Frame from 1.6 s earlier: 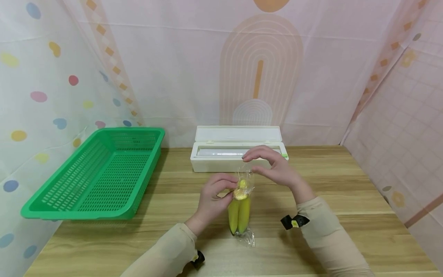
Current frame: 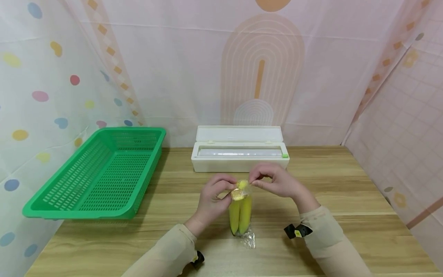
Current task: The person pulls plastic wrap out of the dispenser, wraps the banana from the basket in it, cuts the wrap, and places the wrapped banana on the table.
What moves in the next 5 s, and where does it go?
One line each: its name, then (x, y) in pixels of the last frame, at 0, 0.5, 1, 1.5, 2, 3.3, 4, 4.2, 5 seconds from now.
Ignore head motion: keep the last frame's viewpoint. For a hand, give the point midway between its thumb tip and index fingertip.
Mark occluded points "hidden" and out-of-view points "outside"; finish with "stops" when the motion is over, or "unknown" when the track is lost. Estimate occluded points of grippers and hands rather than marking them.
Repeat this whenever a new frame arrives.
yellow banana bunch in plastic wrap: (240, 205) (240, 205) (240, 204) (240, 205) (240, 206) (241, 205) (241, 197) (240, 195) (236, 186)
left hand: (225, 189) (224, 188) (223, 188) (226, 189) (226, 190) (225, 192) (218, 184) (217, 182) (211, 175)
right hand: (241, 183) (236, 194) (238, 192) (236, 193) (231, 190) (233, 184) (229, 184) (229, 185) (229, 192)

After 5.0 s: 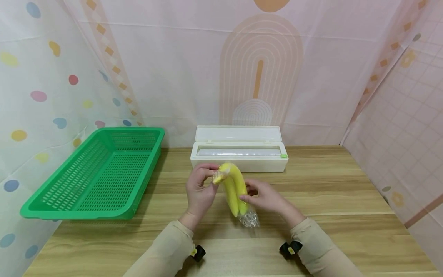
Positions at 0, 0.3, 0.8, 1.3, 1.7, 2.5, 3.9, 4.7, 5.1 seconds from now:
yellow banana bunch in plastic wrap: (235, 185) (237, 181) (239, 168) (239, 171) (236, 176) (235, 179) (232, 184) (230, 193) (231, 194)
left hand: (210, 175) (208, 175) (207, 176) (202, 171) (213, 173) (223, 178) (223, 179) stops
right hand: (228, 192) (231, 187) (238, 178) (241, 174) (238, 177) (234, 177) (229, 181) (235, 175) (229, 179)

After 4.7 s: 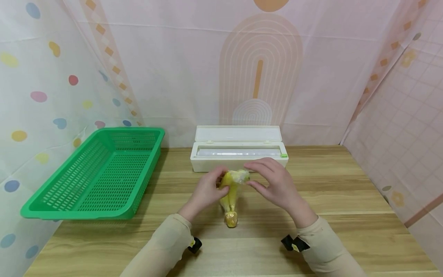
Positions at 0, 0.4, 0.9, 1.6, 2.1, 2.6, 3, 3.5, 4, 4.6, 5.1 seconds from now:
yellow banana bunch in plastic wrap: (230, 193) (231, 194) (232, 195) (234, 195) (235, 196) (236, 197) (238, 198) (241, 200) stops
left hand: (219, 180) (220, 180) (222, 182) (223, 184) (224, 186) (225, 189) stops
right hand: (235, 175) (228, 179) (234, 173) (240, 166) (239, 165) (235, 172) (234, 179) (237, 186) stops

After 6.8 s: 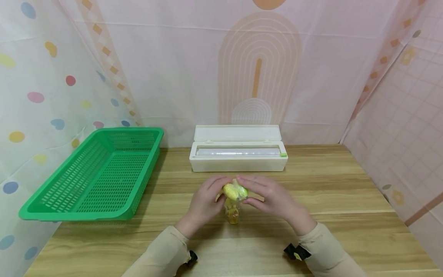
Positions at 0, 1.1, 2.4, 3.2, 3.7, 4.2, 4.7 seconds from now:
yellow banana bunch in plastic wrap: (234, 196) (227, 189) (228, 176) (237, 165) (237, 165) (237, 169) hidden
left hand: (218, 185) (210, 182) (207, 179) stops
right hand: (229, 191) (232, 184) (233, 188) (246, 174) (247, 174) (248, 179) unknown

